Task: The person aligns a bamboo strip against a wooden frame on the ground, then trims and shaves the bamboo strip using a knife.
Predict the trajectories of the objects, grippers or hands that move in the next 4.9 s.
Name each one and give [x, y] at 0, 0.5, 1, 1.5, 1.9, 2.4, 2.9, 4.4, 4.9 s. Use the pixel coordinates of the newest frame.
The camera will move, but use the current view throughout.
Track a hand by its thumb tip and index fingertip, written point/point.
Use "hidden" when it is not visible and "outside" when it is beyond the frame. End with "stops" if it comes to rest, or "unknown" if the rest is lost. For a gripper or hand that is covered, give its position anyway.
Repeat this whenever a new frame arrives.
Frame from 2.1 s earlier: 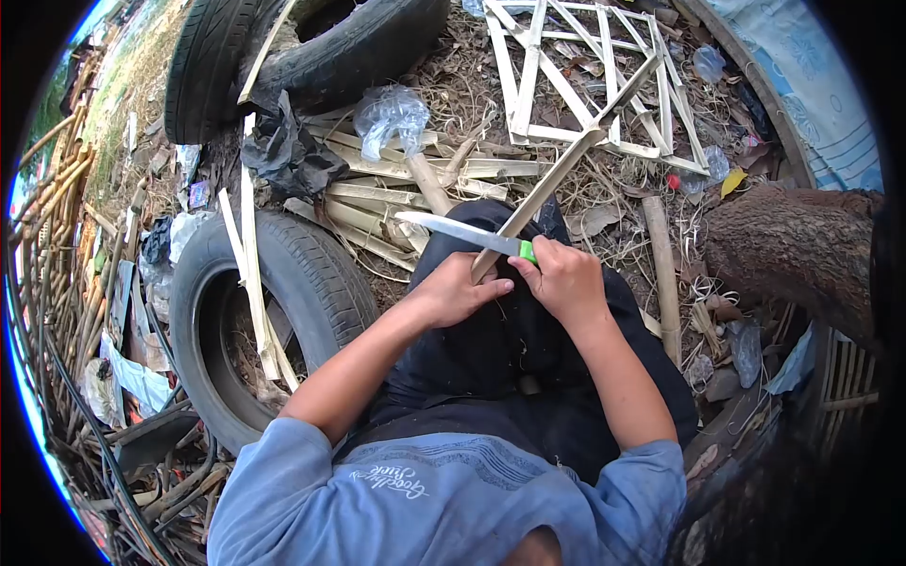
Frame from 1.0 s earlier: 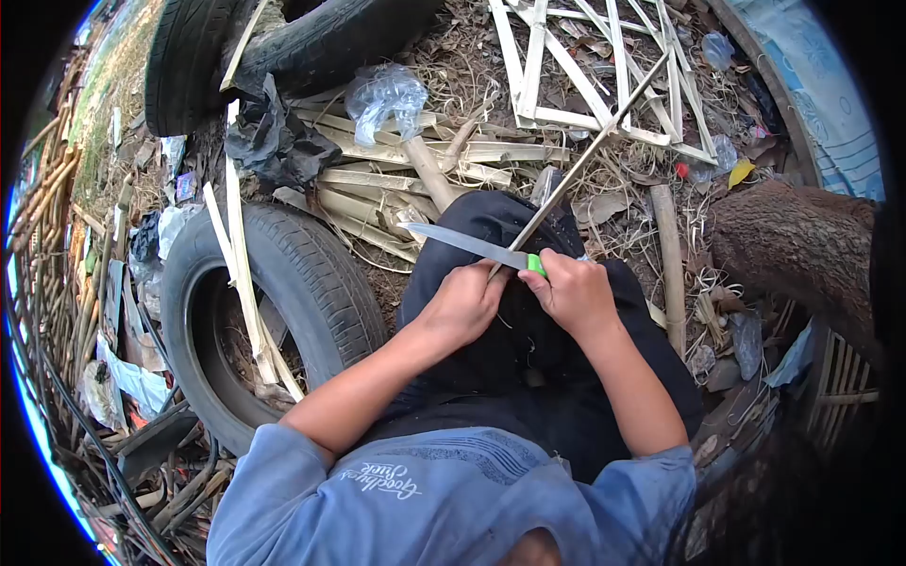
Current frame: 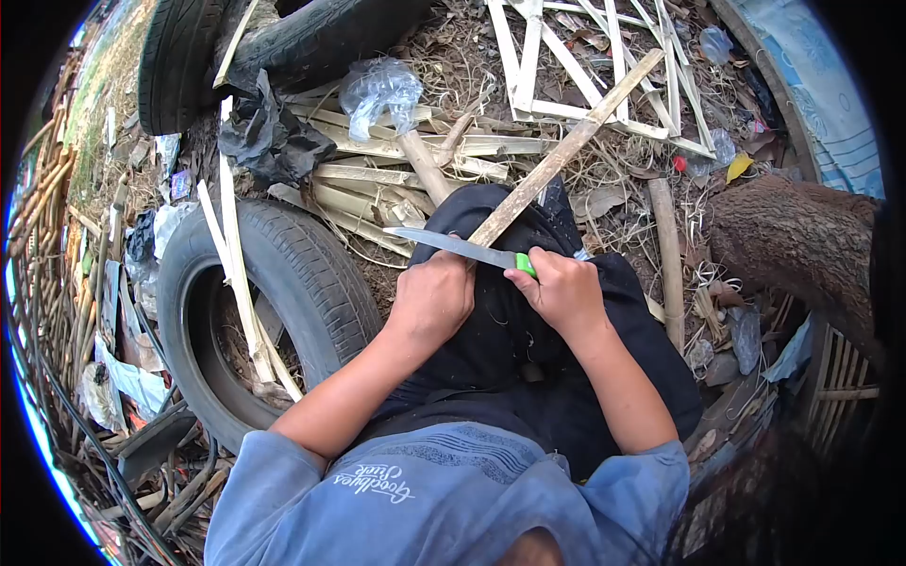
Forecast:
long bamboo strip: [561, 154] [584, 165] [580, 174] [585, 172] [582, 173] [583, 173] [584, 172] [594, 194] [577, 215]
green-handled knife: [481, 253] [605, 168] [570, 184] [583, 182] [558, 202] [536, 212] [538, 213] [533, 238] [530, 261]
left hand: [470, 261]/[454, 259] [470, 263]/[456, 257] [474, 261]/[456, 258] [483, 261]/[462, 262] [483, 257]/[459, 258] [480, 260]/[459, 261] [481, 260]/[460, 261] [479, 259]/[467, 285] [485, 256]/[473, 284]
right hand: [504, 272]/[540, 273] [610, 215]/[612, 221] [585, 225]/[587, 234] [595, 231]/[591, 240] [579, 238]/[575, 248] [555, 255]/[550, 265] [558, 255]/[548, 276] [557, 273]/[547, 295] [550, 290]/[542, 313]

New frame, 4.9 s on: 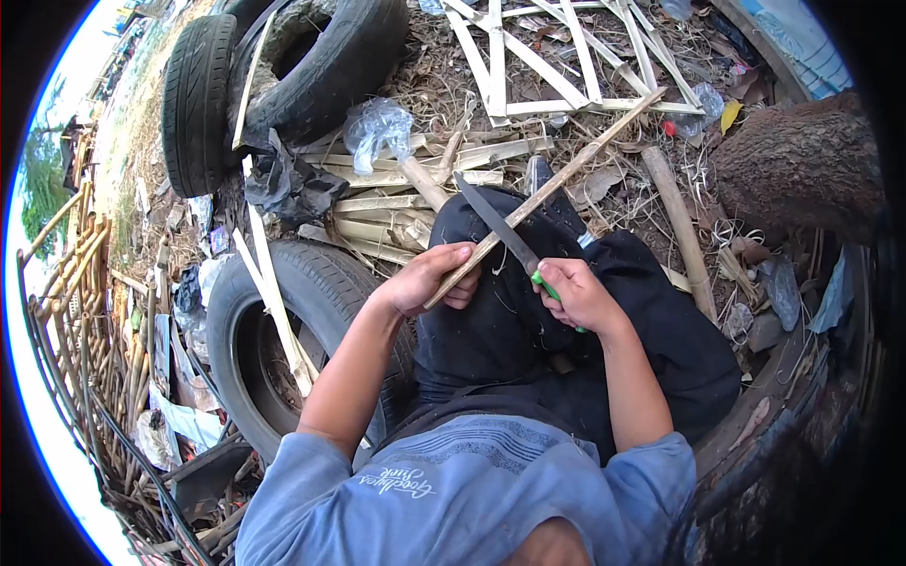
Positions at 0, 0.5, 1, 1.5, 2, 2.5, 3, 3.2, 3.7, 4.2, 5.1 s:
long bamboo strip: [545, 191] [532, 195] [523, 199] [519, 203] stops
green-handled knife: [514, 243] [515, 228] [516, 229] [507, 240] [502, 241] [497, 242] [496, 260] [501, 245] [504, 248] [501, 249] [489, 262]
right hand: [537, 266]/[536, 290] [537, 264]/[533, 285] [534, 261]/[531, 282] [528, 269]/[527, 292] [520, 276]/[518, 296] [520, 275]/[519, 298] [517, 284]/[516, 307] [524, 275]/[519, 295] [519, 278]/[522, 302] [521, 278]/[522, 304] [511, 290]/[512, 307]

